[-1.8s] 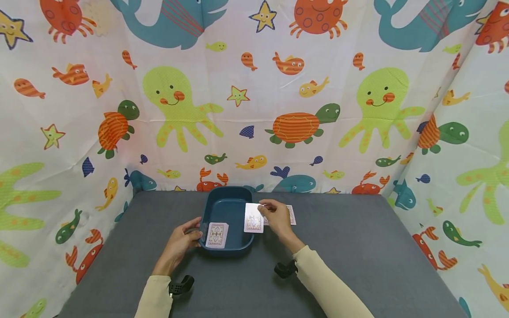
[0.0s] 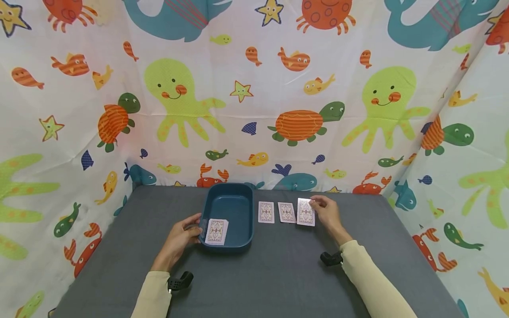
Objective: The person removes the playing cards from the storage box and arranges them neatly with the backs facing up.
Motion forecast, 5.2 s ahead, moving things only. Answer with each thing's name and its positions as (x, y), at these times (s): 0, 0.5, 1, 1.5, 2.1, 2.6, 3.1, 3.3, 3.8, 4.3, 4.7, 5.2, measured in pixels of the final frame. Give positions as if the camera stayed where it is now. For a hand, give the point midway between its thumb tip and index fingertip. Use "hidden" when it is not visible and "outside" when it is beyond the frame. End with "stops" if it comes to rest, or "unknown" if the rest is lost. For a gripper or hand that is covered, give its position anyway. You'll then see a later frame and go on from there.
right hand: (312, 199) (315, 200) (316, 201) (314, 202) (313, 203) (312, 198) (307, 198) (304, 196) (292, 194) (273, 195) (258, 197) (243, 202)

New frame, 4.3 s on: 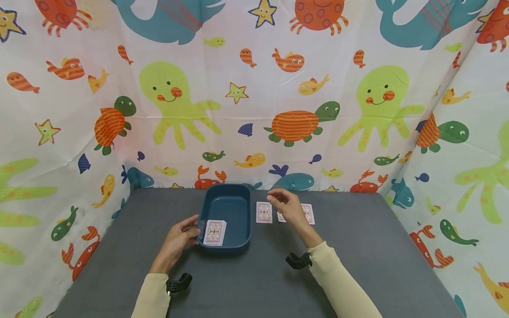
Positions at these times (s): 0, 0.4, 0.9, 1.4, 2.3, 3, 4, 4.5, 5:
right hand: (270, 195) (255, 197) (240, 203) (226, 209) (218, 216) (219, 221) (220, 228) (221, 226) (222, 221)

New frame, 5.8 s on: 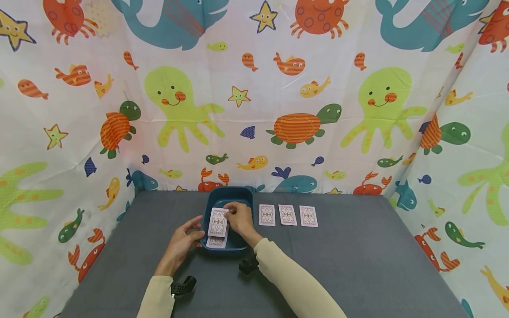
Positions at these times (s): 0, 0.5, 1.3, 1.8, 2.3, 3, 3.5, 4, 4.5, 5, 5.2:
playing card with red patterned back: (218, 223) (219, 216) (232, 210) (249, 208) (269, 207) (295, 212) (310, 217) (321, 217) (326, 216) stops
right hand: (227, 210) (229, 204) (243, 198) (261, 196) (280, 195) (304, 199) (317, 203) (329, 205) (333, 203) stops

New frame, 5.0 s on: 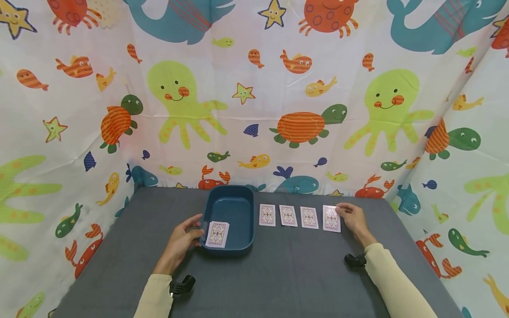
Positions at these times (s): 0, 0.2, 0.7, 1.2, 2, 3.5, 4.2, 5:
right hand: (337, 207) (338, 206) (335, 208) (335, 208) (335, 203) (299, 209) (273, 210) (245, 210)

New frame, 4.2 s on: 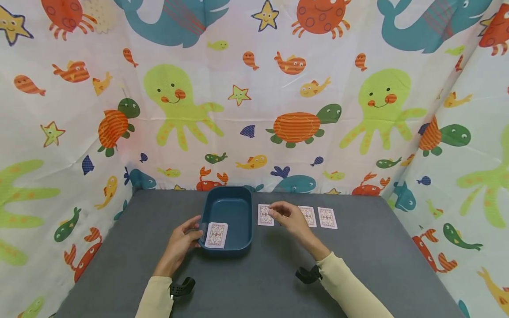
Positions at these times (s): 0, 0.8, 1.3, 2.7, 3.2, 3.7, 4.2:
right hand: (271, 210) (243, 209) (231, 209) (219, 218) (221, 222) (222, 226) (224, 227)

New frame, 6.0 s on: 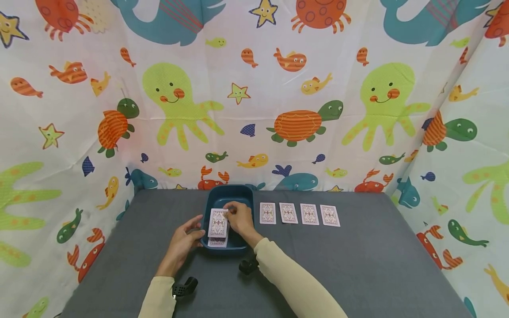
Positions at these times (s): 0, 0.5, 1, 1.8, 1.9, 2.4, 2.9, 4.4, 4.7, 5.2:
playing card with red patterned back: (218, 223) (221, 213) (228, 213) (249, 213) (253, 213) (267, 218) (274, 227) (269, 239) stops
right hand: (228, 210) (232, 201) (239, 200) (260, 199) (263, 199) (277, 204) (282, 213) (276, 226) stops

